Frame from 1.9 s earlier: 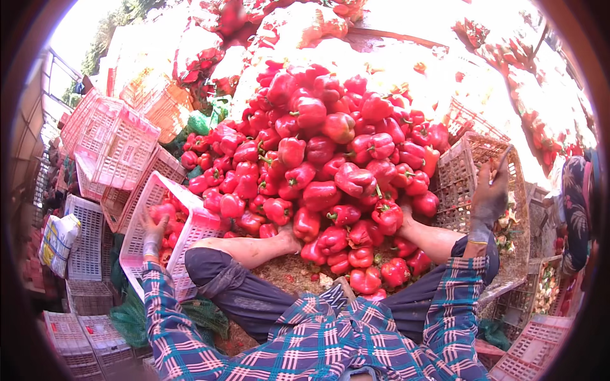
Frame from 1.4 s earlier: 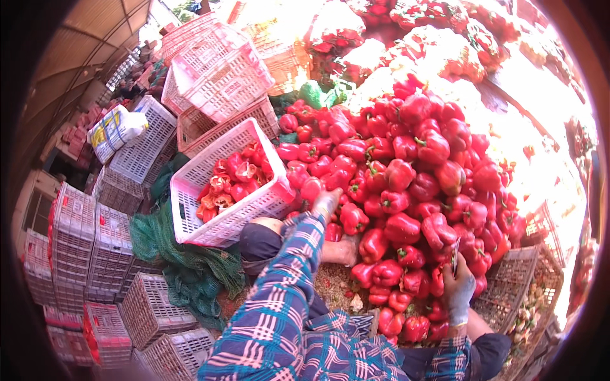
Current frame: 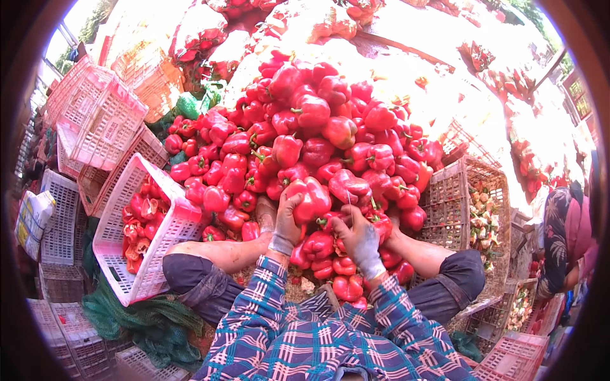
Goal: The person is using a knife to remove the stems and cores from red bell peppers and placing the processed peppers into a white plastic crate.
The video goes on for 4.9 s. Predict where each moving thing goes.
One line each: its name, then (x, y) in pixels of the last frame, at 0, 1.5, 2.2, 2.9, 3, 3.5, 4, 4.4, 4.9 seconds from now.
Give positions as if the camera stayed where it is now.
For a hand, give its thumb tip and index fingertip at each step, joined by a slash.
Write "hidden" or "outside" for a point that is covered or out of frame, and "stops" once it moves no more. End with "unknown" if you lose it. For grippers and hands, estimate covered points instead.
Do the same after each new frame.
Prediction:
small curved knife: (349, 215) hidden hidden (343, 278) (346, 267) (444, 227) (472, 229) (375, 246) (331, 268)
red bell pepper: (309, 200) (325, 228) (334, 234) (339, 241) (343, 238) (262, 199) hidden hidden hidden
red bell pepper: (287, 150) (287, 150) (287, 150) (287, 150) (287, 150) (287, 150) (287, 150) (286, 151) (300, 159)
left hand: (299, 195)/(298, 184) (304, 214)/(327, 212) (313, 219)/(322, 220) (324, 214)/(329, 206) (328, 212)/(331, 203) (249, 192)/(251, 169) (193, 177)/(184, 168) (294, 151)/(276, 135) (303, 171)/(286, 145)
right hand: (332, 221)/(343, 210) (344, 208)/(354, 186) (325, 256)/(327, 233) (345, 231)/(339, 226) (357, 220)/(344, 220) (462, 194)/(449, 195) (482, 193)/(478, 186) (367, 232)/(360, 231) (325, 279)/(324, 279)

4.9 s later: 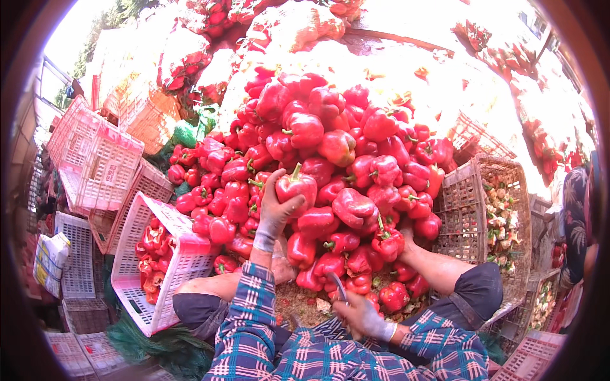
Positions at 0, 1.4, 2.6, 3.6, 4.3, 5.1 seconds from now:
small curved knife: (341, 293) (370, 235) (353, 231) (420, 202) (483, 202) (407, 234)
red bell pepper: (295, 190) (348, 254) (346, 263) (333, 282) hidden hidden
red bell pepper: (355, 209) (355, 209) (355, 209) (355, 209) (355, 209) (361, 227)
left hand: (303, 199)/(283, 171) (345, 250)/(338, 221) (324, 233)/(347, 226) (290, 245)/(314, 234) (288, 224)/(276, 206) (368, 230)/(345, 195)
right hand: (335, 306)/(336, 304) (351, 257)/(368, 217) (350, 261)/(356, 218) (406, 225)/(410, 212) (473, 206)/(474, 190) (400, 238)/(396, 245)

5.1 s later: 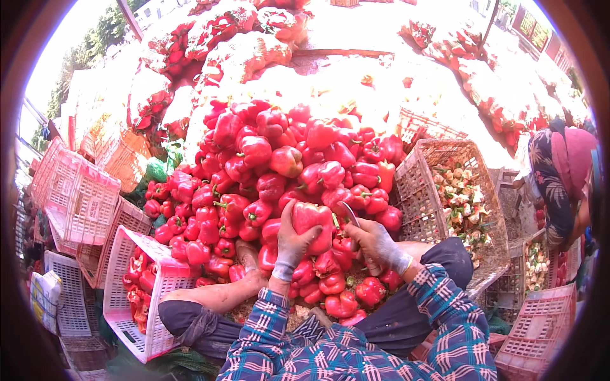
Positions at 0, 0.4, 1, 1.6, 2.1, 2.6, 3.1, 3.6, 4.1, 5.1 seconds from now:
small curved knife: (355, 224) (338, 222) (326, 260) (343, 223) (337, 241) (367, 237) (207, 233) (278, 233) (280, 191) (330, 248)
red bell pepper: (313, 227) (313, 225) (314, 238) (310, 280) (314, 274) (280, 265) (257, 271) (256, 267) (269, 263) hidden
left hand: (319, 228)/(293, 202) (322, 234)/(295, 202) (305, 227)/(301, 210) (291, 259)/(305, 242) (311, 270)/(302, 233) (261, 253)/(287, 241) (246, 254)/(259, 239) (289, 265)/(274, 227) (279, 265)/(284, 241) (266, 210)/(259, 208)
right hand: (347, 228)/(347, 236) (332, 231)/(331, 241) (322, 266)/(328, 264) (354, 224)/(355, 223) (322, 266)/(322, 230) (370, 211)/(359, 189) (221, 258)/(196, 222) (290, 242)/(280, 229) (283, 214)/(283, 200) (330, 263)/(330, 251)

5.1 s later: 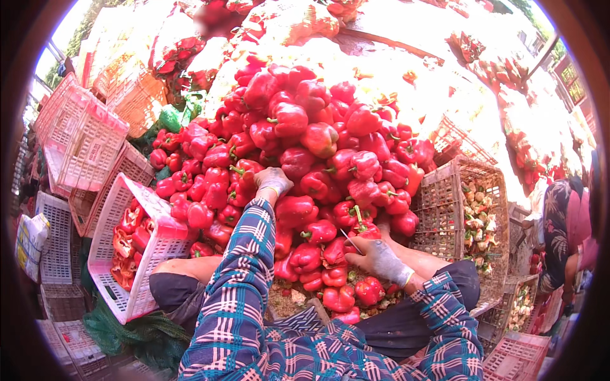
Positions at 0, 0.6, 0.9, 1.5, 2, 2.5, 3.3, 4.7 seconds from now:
small curved knife: (351, 242) (349, 234) (346, 206) (341, 236) (356, 238) (357, 273) hidden (331, 260)
red bell pepper: (276, 189) (273, 190) (317, 221) (320, 224) (329, 233) (337, 234) (333, 244) (315, 263)
left hand: (287, 184)/(279, 180) (267, 185)/(264, 173) (307, 226)/(309, 193) (330, 241)/(304, 205) (309, 229)/(321, 212) (309, 231)/(327, 221) (308, 236)/(327, 230) (326, 273)/(327, 250)
right hand: (348, 258)/(349, 245) (342, 244)/(341, 234) (338, 211)/(329, 204) (334, 256)/(340, 214) (336, 255)/(362, 218) (354, 234)/(347, 226) (325, 270)/(324, 249) (328, 270)/(326, 261)

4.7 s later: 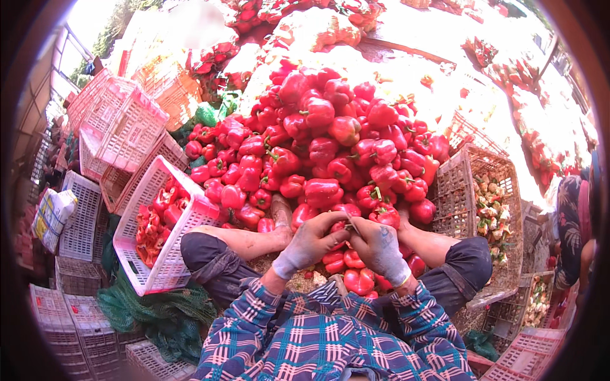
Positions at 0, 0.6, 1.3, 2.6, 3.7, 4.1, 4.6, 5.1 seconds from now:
small curved knife: (352, 224) (448, 217) (408, 230) (369, 217) (377, 215) (380, 213) (390, 245) (363, 235)
red bell pepper: (323, 192) (323, 192) (330, 191) (356, 202) (353, 209) (357, 214) (360, 225) (348, 216)
left hand: (347, 234)/(349, 214) (222, 162)/(227, 151) (325, 206)/(324, 186) (357, 207)/(346, 197) (352, 209)/(340, 196) (348, 212)/(345, 205) (338, 213)/(352, 211) (340, 225)/(344, 215)
right hand: (349, 232)/(348, 225) (462, 191)/(443, 189) (410, 205)/(398, 205) (360, 222)/(358, 223) (350, 231)/(369, 210) (361, 227)/(375, 207) (377, 229)/(372, 217) (372, 245)/(366, 222)

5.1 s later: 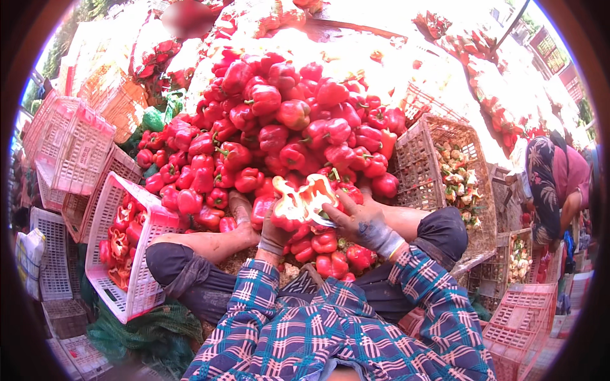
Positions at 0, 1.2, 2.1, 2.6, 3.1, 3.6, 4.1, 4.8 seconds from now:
small curved knife: (324, 220) (415, 139) (343, 225) (381, 191) (348, 214) (320, 235) (320, 211) hidden
red bell pepper: (305, 203) (301, 195) (269, 181) (111, 239) hidden hidden hidden hidden
red bell pepper: (263, 210) (263, 210) (263, 210) (263, 210) (265, 194) (267, 210) (302, 190) (312, 191)
left hand: (299, 213)/(301, 202) (265, 190)/(279, 178) (226, 174)/(247, 163) (115, 244)/(111, 240) (274, 208)/(263, 199) (273, 211)/(254, 196) (306, 202)/(284, 173) (310, 199)/(289, 174)
right hand: (336, 229)/(325, 207) (408, 162)/(416, 144) (324, 231)/(324, 219) (367, 189)/(367, 178) (335, 214)/(332, 207) (313, 237)/(315, 246) (310, 212)/(308, 222) (315, 203)/(336, 172)

